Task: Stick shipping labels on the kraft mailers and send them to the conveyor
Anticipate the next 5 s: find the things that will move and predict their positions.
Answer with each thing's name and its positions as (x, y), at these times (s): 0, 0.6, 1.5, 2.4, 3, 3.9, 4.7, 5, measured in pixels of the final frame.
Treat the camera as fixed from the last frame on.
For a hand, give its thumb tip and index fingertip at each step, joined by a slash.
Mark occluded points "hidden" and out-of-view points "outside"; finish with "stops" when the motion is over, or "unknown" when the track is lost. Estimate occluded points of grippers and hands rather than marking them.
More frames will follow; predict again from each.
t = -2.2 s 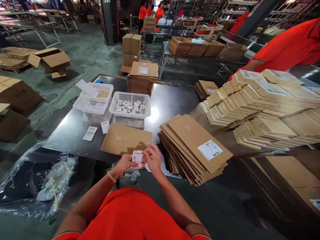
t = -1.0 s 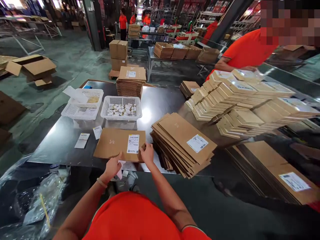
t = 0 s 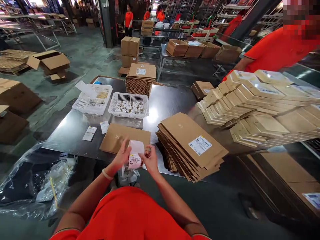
kraft mailer: (126, 139) (126, 139) (126, 139) (195, 132) (195, 138) stops
strip of shipping labels: (135, 154) (135, 160) hidden (134, 160) (133, 160) (130, 165) (127, 173) (125, 166)
white shipping label: (134, 160) (136, 156) (141, 141) (206, 140) (205, 145) stops
white shipping label: hidden hidden hidden hidden (134, 162) (129, 159) (137, 140) (139, 141)
left hand: (134, 146)/(130, 138) (139, 160)/(138, 153) unknown
right hand: (139, 154)/(142, 150) (139, 157)/(139, 157) (133, 141)/(137, 132) (206, 147)/(209, 148) (139, 151)/(142, 149) (134, 162)/(133, 164) (134, 137)/(139, 128) (149, 140)/(151, 137)

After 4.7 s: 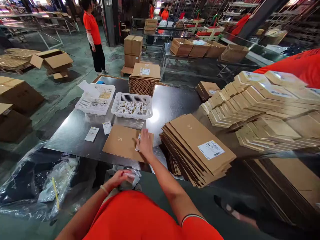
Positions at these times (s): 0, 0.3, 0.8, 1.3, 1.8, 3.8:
kraft mailer: (127, 143) (128, 143) (177, 127) (200, 141) (200, 141) hidden
strip of shipping labels: (130, 176) (128, 169) (133, 166) (136, 160) (135, 164) (138, 161)
white shipping label: (141, 143) (142, 144) (192, 135) (212, 148) (212, 148) hidden
white shipping label: hidden hidden hidden (136, 167) (136, 157) hidden
left hand: (132, 180)/(133, 175) (130, 162)/(131, 150) (133, 162)/(135, 157) (133, 143)/(131, 138) (140, 162)/(138, 154) (141, 164)/(141, 149)
right hand: (137, 139)/(142, 130) (152, 143)/(154, 139) (195, 145)/(201, 143) (138, 162)/(140, 162) (140, 158)/(139, 159) unknown

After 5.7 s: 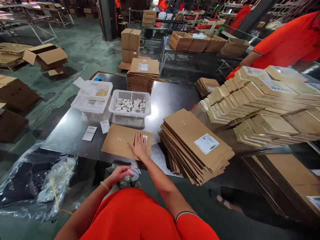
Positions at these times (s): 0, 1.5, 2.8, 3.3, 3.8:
kraft mailer: hidden (127, 142) (127, 142) (132, 141) (204, 141)
strip of shipping labels: (131, 173) (136, 160) hidden (126, 165) (138, 162)
white shipping label: (142, 142) (207, 144) (207, 144) (207, 144) hidden
white shipping label: hidden (136, 166) (140, 144) (144, 140) (216, 150)
left hand: (131, 175)/(132, 171) (133, 149)/(131, 140) unknown
right hand: (134, 140)/(139, 132) (140, 157)/(143, 153) (141, 141)/(146, 135) (152, 143)/(155, 139) (175, 153)/(179, 150)

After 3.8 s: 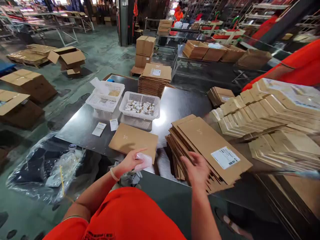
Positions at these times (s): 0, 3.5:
left hand: (145, 162)/(147, 151) (142, 143)/(141, 140)
right hand: (181, 156)/(185, 154) (142, 162)/(144, 164)

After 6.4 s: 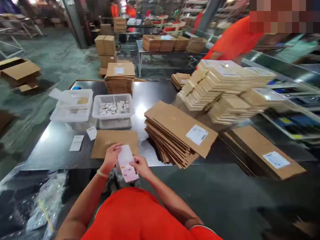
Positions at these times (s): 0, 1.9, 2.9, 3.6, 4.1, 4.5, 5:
kraft mailer: (115, 143) (123, 144) (193, 133) stops
kraft mailer: hidden (109, 143) (109, 143) (109, 143) (109, 143) (113, 145) (170, 113)
strip of shipping labels: (127, 163) (117, 166) (128, 158) (126, 166) (117, 178) (117, 170) (122, 161)
white shipping label: (130, 172) (126, 143) (193, 132) stops
white shipping label: hidden hidden (128, 162) (127, 153) (126, 144) (128, 144) (183, 118)
left hand: (124, 146)/(122, 143) (118, 162)/(120, 157) unknown
right hand: (127, 163)/(131, 163) (134, 146)/(135, 142) (129, 152)/(132, 149) (131, 143)/(132, 144) (123, 140)/(125, 131) (137, 145)/(137, 144) (187, 127)/(194, 123)

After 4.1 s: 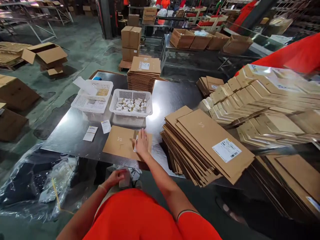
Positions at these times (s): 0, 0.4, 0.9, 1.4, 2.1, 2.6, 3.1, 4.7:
kraft mailer: (127, 143) (127, 144) (199, 123) (198, 133) stops
strip of shipping labels: (125, 177) (126, 169) (133, 163) (137, 159) (138, 166) (132, 175) (129, 178) (125, 168)
white shipping label: (138, 144) (140, 144) (213, 131) (212, 141) stops
white shipping label: hidden hidden hidden (140, 168) (137, 157) (135, 156) (136, 157) (140, 142)
left hand: (128, 176)/(128, 174) (127, 160)/(129, 154) (135, 164)/(136, 157) (134, 140)/(132, 136) (141, 161)/(138, 154) (137, 167)/(136, 167) (135, 171)/(134, 171) (127, 159)/(130, 153)
right hand: (135, 140)/(139, 131) (149, 148)/(149, 147) (218, 143)/(226, 140) unknown

